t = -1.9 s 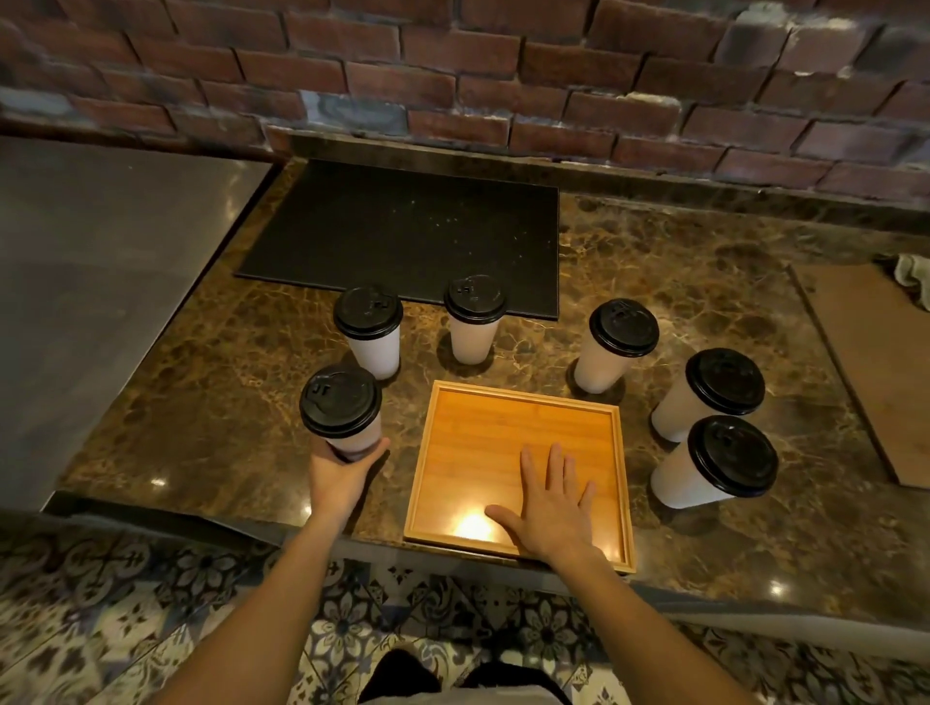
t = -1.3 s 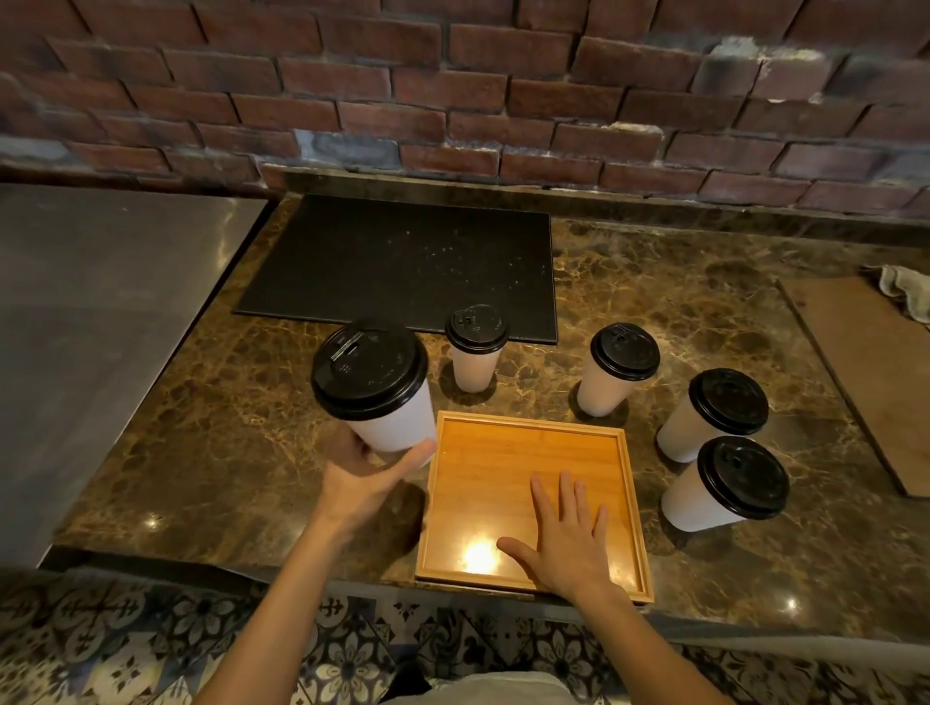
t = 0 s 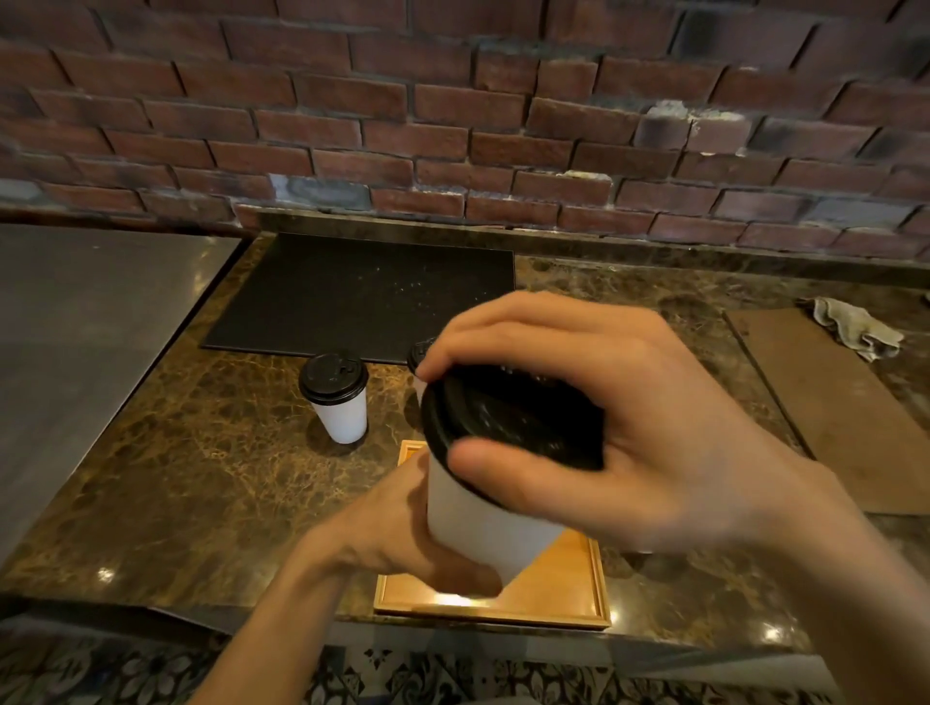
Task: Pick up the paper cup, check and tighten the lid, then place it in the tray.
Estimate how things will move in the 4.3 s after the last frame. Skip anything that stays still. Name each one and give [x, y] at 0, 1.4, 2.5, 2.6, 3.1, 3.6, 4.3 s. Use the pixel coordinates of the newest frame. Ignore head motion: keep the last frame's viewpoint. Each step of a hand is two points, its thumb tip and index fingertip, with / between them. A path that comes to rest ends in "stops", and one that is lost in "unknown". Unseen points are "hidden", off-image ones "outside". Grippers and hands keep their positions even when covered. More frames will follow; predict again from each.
white paper cup with black lid: [501, 472] [495, 385] [464, 364] [464, 373] [469, 351] [483, 362] [502, 393]
left hand: [495, 588]/[535, 434] [544, 466]/[514, 369] [515, 451]/[497, 350] [496, 487]/[508, 365] [516, 432]/[500, 333] [509, 423]/[520, 346] [528, 454]/[496, 371]
right hand: [428, 455]/[401, 385] [423, 290]/[446, 243] [379, 261]/[392, 257] [391, 285]/[368, 259] [392, 226]/[405, 211] [479, 389]/[480, 307] [455, 401]/[493, 330]

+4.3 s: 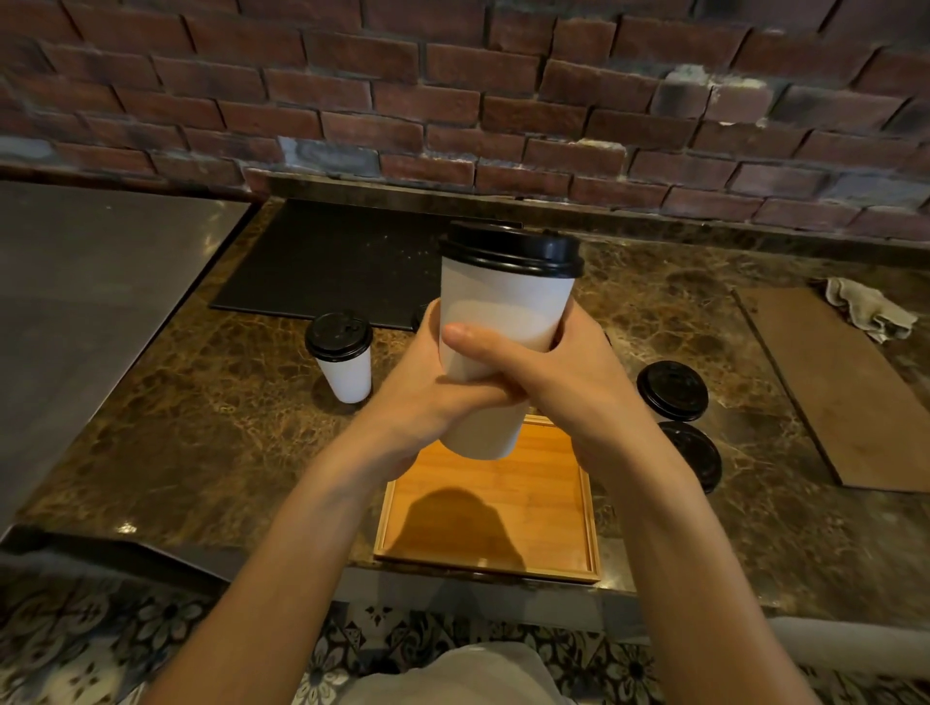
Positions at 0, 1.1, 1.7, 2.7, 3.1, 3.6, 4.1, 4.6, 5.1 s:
white paper cup with black lid: [500, 337] [513, 333] [517, 302] [527, 321] [521, 299] [528, 294] [528, 305] [527, 306] [518, 298]
left hand: [522, 394]/[496, 322] [520, 413]/[547, 329] [547, 382]/[516, 310] [539, 416]/[557, 334] [544, 399]/[520, 297] [540, 380]/[519, 291] [540, 393]/[550, 311] [543, 407]/[536, 313] [530, 370]/[522, 293]
right hand: [452, 334]/[493, 277] [497, 333]/[485, 284] [459, 316]/[520, 244] [496, 365]/[499, 275] [473, 326]/[522, 239] [470, 300]/[548, 230] [503, 332]/[524, 241] [482, 325]/[526, 236] [461, 309]/[551, 228]

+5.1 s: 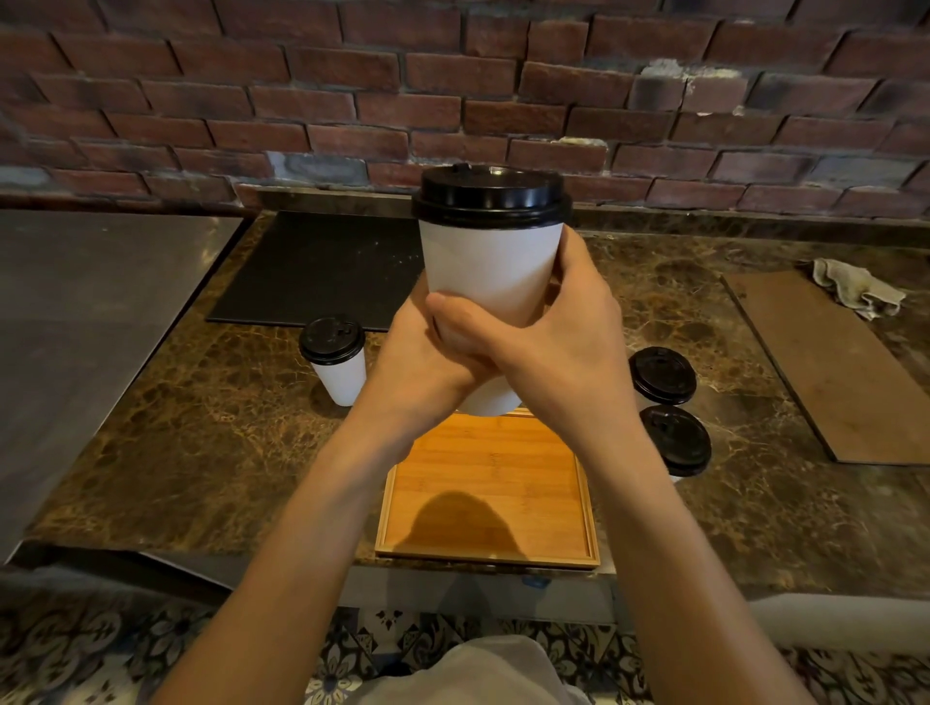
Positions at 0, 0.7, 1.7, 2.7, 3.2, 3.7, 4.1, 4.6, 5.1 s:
white paper cup with black lid: [490, 285] [497, 298] [508, 288] [520, 303] [513, 274] [510, 269] [518, 259] [513, 284] [518, 266]
left hand: [508, 355]/[495, 281] [510, 392]/[524, 289] [530, 374]/[506, 276] [541, 391]/[538, 282] [542, 355]/[497, 252] [533, 352]/[496, 242] [528, 364]/[512, 263] [525, 373]/[527, 278] [529, 346]/[496, 256]
right hand: [432, 295]/[517, 217] [481, 320]/[492, 232] [451, 291]/[529, 218] [504, 310]/[511, 240] [475, 278]/[532, 205] [469, 280]/[538, 193] [489, 285]/[532, 192] [504, 309]/[510, 224] [474, 280]/[547, 192]

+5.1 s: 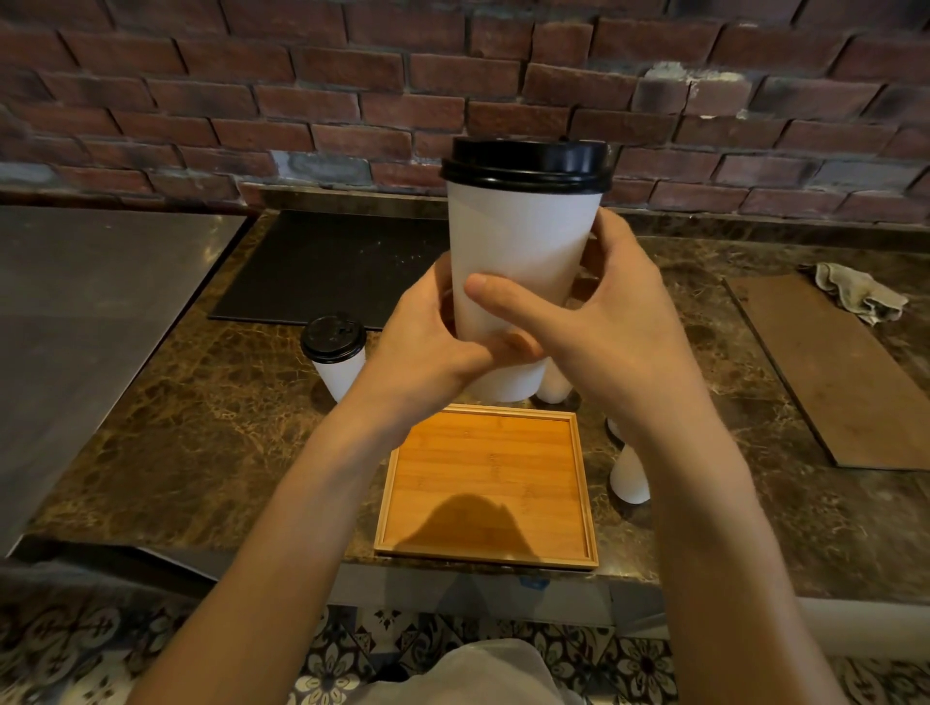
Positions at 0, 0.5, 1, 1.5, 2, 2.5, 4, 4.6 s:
white paper cup with black lid: [519, 266] [519, 265] [522, 268] [519, 275] [526, 258] [530, 256] [536, 263] [542, 272]
left hand: [529, 346]/[497, 256] [526, 349]/[498, 263] [538, 370]/[524, 268] [540, 367]/[530, 273] [539, 339]/[509, 249] [547, 345]/[520, 247] [551, 338]/[519, 243] [547, 366]/[542, 271]
right hand: [475, 279]/[548, 193] [472, 274]/[547, 201] [505, 297]/[531, 199] [495, 299]/[516, 217] [472, 273]/[541, 206] [484, 274]/[536, 200] [491, 270]/[553, 205] [523, 292]/[540, 213]

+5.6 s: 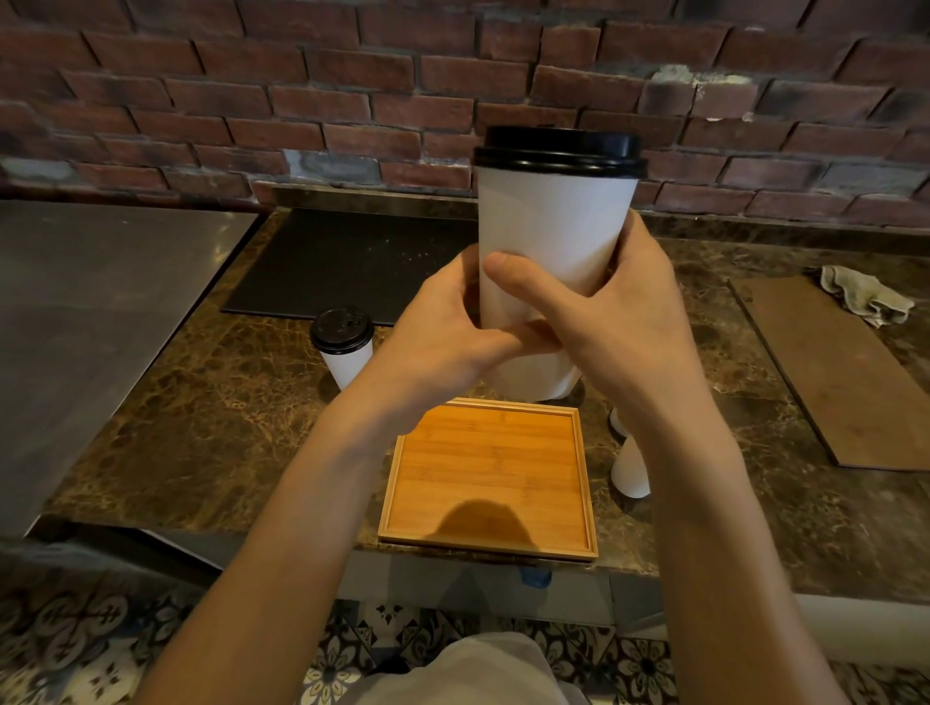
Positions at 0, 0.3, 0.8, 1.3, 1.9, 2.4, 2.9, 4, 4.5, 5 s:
white paper cup with black lid: [548, 259] [551, 257] [559, 260] [568, 263] [556, 271] [549, 252] [548, 251] [543, 270] [530, 271] [521, 275]
left hand: [555, 333]/[532, 256] [560, 339]/[538, 255] [565, 342]/[547, 255] [567, 347]/[566, 254] [574, 356]/[564, 263] [553, 332]/[536, 242] [554, 333]/[533, 233] [564, 366]/[541, 255] [532, 355]/[513, 249] [507, 376]/[481, 263]
right hand: [491, 253]/[569, 194] [497, 256]/[562, 190] [523, 264]/[560, 194] [556, 272]/[561, 201] [536, 287]/[548, 206] [498, 258]/[574, 180] [489, 248]/[582, 173] [507, 293]/[540, 206] [491, 291]/[541, 205] [479, 315]/[544, 219]

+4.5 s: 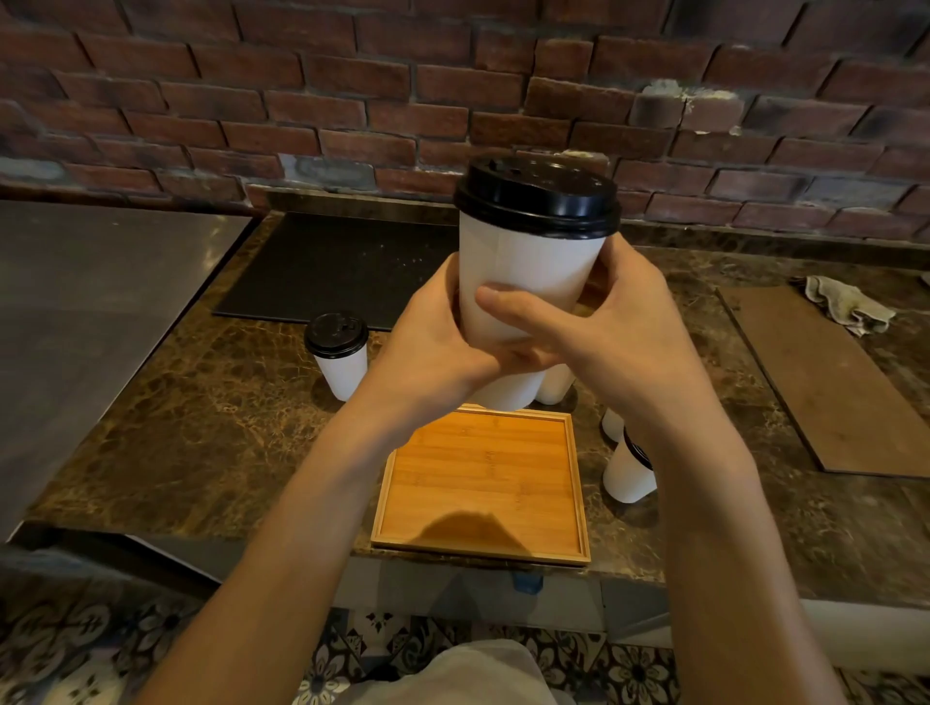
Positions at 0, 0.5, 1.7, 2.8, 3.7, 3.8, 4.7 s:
white paper cup with black lid: [526, 278] [513, 281] [479, 441] [415, 385] [398, 375] stops
white paper cup with black lid: [340, 353] [340, 353] [340, 353] [340, 353] [340, 353] [339, 346] [327, 217]
left hand: [528, 360]/[510, 256] [504, 380]/[478, 269] [373, 461]/[358, 430] [371, 459]/[356, 430] [372, 466]/[352, 441] [372, 467]/[354, 444] [374, 463]/[357, 435]
right hand: [489, 297]/[538, 213] [477, 320]/[540, 227] [441, 465]/[494, 415] [380, 408]/[446, 359] [306, 371]/[368, 323] [313, 371]/[368, 326] [301, 247]/[378, 171]

